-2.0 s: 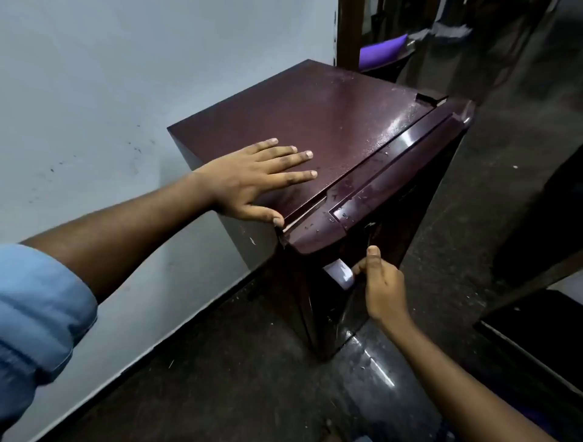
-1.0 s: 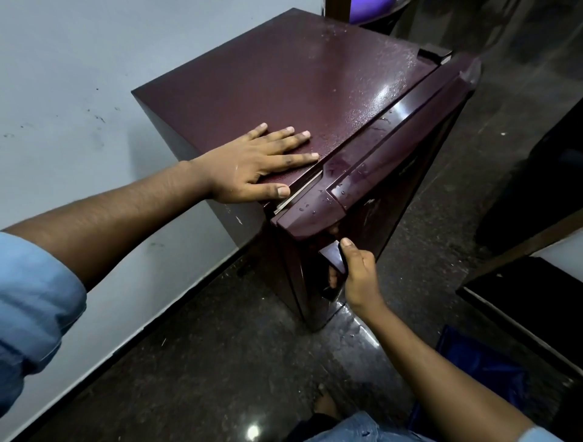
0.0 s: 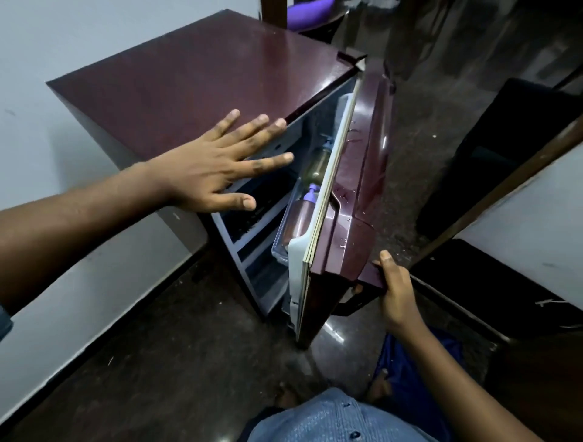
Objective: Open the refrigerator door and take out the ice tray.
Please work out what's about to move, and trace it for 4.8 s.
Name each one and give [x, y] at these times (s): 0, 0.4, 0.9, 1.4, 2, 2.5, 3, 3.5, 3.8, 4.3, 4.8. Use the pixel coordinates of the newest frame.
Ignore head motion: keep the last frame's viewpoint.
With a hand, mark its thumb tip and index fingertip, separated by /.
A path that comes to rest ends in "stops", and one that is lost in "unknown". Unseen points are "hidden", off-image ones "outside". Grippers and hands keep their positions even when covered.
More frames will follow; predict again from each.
maroon refrigerator door: [344, 200] [370, 211] [389, 226] [395, 224] [416, 203] [423, 194] [416, 191] [411, 191] stops
left hand: [262, 198]/[288, 149] [401, 196]/[445, 156] [461, 222]/[504, 185] [532, 221]/[554, 170] [567, 196]/outside outside outside outside outside [580, 157]/outside [566, 158]/[575, 103]
right hand: [384, 247]/[365, 282] [448, 255]/[418, 278] [486, 250]/[506, 221] [514, 224]/[563, 196] outside outside outside outside outside outside [579, 142]/outside

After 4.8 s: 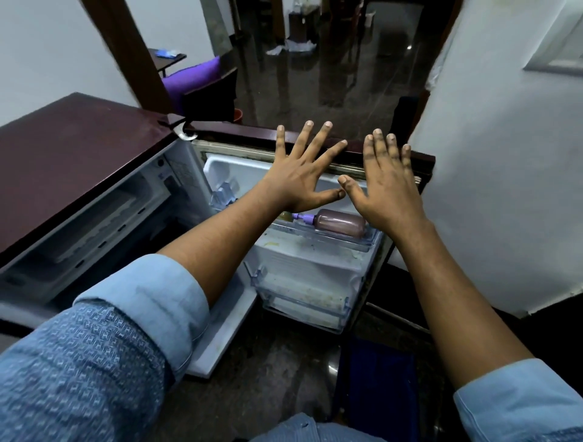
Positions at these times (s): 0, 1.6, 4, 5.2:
white ice cube tray: hidden hidden [116, 239] [158, 256]
left hand: [344, 189]/[341, 139] [116, 271]/[62, 267] [67, 258]/[75, 259] [88, 266]/[96, 267]
right hand: [344, 175]/[373, 136] [119, 258]/[112, 238] [137, 207]/[142, 212] [198, 218]/[198, 216]

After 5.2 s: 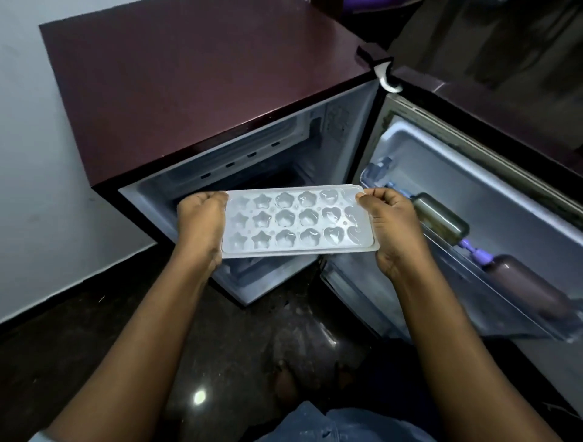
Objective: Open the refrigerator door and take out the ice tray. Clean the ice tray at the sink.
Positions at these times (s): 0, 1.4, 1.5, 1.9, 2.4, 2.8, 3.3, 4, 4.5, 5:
white ice cube tray: [297, 220] outside outside outside outside outside hidden hidden hidden hidden
left hand: [227, 197]/[233, 201] outside outside outside outside outside unknown
right hand: [357, 198]/[361, 198] outside outside outside unknown

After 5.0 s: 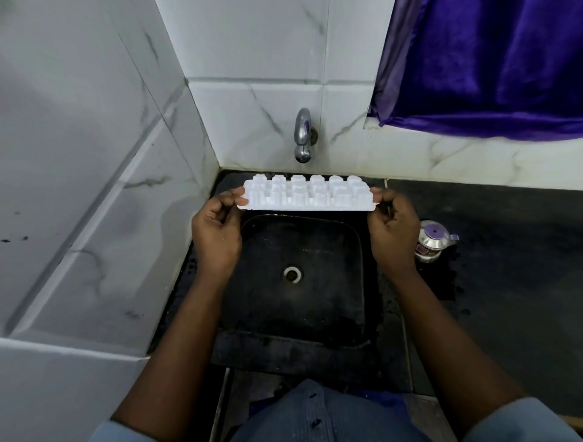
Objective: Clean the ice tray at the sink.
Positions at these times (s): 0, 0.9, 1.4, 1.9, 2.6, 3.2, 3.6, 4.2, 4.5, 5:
white ice cube tray: [308, 193] [305, 191] [307, 190] [314, 192] [303, 205] [269, 194] [265, 195] [267, 196] stops
left hand: [237, 209]/[244, 202] [229, 213]/[237, 207] [230, 215]/[239, 209] [236, 221]/[247, 214] [247, 197]/[249, 185] [211, 192]/[233, 191] [207, 195]/[229, 193] [210, 197]/[231, 194] stops
right hand: [372, 206]/[373, 193] [374, 205]/[375, 202] [380, 204]/[382, 202] [386, 209]/[386, 205] [356, 192]/[357, 183] [312, 155]/[312, 164] [302, 159]/[301, 154] [303, 159]/[306, 152] [307, 158]/[308, 149] [302, 151]/[303, 155]

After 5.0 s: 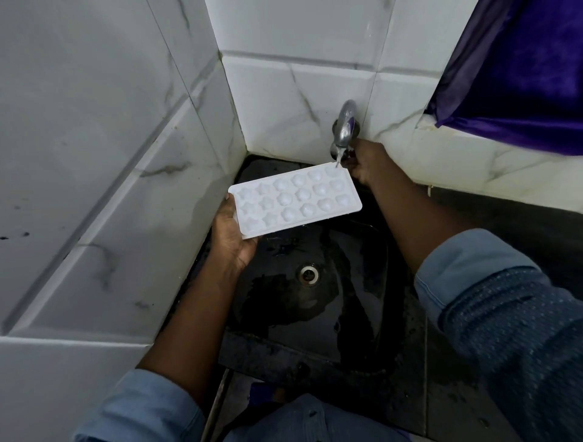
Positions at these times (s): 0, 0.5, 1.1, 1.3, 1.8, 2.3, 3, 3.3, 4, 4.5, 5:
white ice cube tray: [296, 199] [304, 199] [330, 202] [339, 200] [359, 200] [376, 197] [337, 184] [318, 186] [290, 202] [326, 203] [363, 191]
left hand: [233, 192]/[257, 191] [244, 191]/[268, 190] [269, 187]/[292, 190] [280, 184]/[300, 188] [302, 184]/[323, 190] [318, 182]/[338, 188] [286, 168]/[305, 173] [265, 172]/[287, 176] [237, 194]/[258, 195] [270, 185]/[299, 192] [313, 174]/[331, 182]
right hand: [340, 148]/[340, 152] [368, 181]/[356, 189] [384, 192]/[377, 195] [392, 194]/[388, 196] [412, 196]/[410, 194] [431, 193]/[429, 191] [387, 179]/[384, 184] [367, 179]/[362, 184] [337, 196]/[333, 195] [375, 199]/[370, 199] [413, 190]/[410, 191]

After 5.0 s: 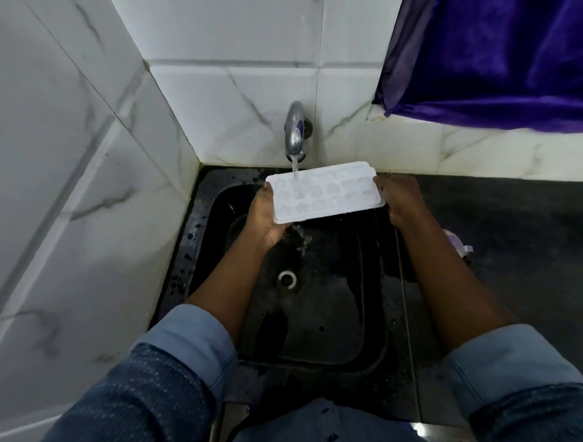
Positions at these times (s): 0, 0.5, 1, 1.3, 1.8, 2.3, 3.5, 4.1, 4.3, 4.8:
white ice cube tray: [325, 191] [280, 215] [260, 239] [263, 244] [284, 260] [288, 269] [286, 274] [282, 278] stops
left hand: [272, 182]/[292, 186] [227, 213]/[248, 211] [199, 242]/[221, 238] [198, 244]/[221, 238] [214, 251]/[248, 249] [214, 260]/[242, 258] [211, 266]/[241, 262] [207, 272]/[238, 270] stops
right hand: [374, 183]/[371, 183] [301, 149]/[312, 161] [298, 147]/[291, 159] [304, 177]/[300, 188] [328, 218]/[317, 232] [337, 224]/[327, 230] [319, 261]/[323, 250] [316, 266]/[320, 248] [302, 277]/[304, 256] [296, 279]/[305, 263]

